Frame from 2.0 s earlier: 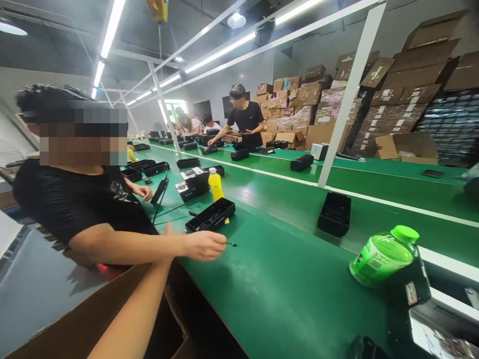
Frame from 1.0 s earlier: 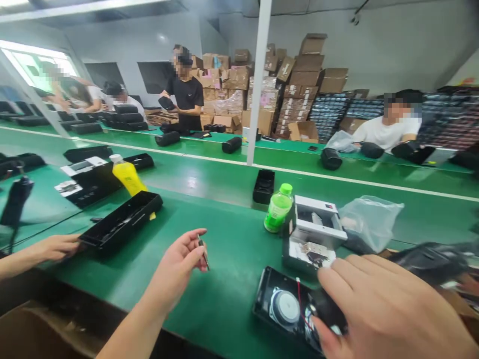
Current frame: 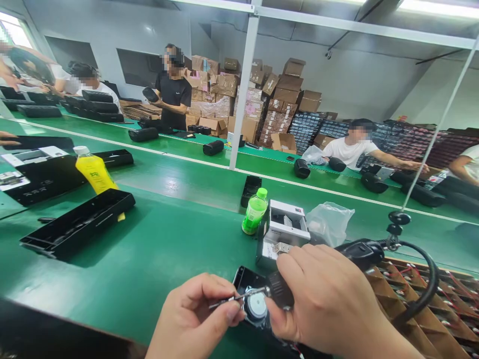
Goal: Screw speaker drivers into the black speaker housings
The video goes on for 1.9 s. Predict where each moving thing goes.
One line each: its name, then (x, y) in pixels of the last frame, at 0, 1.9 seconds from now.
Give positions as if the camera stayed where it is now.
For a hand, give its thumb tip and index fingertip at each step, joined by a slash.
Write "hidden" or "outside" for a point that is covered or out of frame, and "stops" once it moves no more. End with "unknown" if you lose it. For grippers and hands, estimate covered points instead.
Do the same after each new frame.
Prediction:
metal screwdriver bit: (235, 298) (253, 290)
black electric screwdriver: (329, 269) (309, 269)
left hand: (240, 296)/(230, 303) (265, 309)/(271, 311)

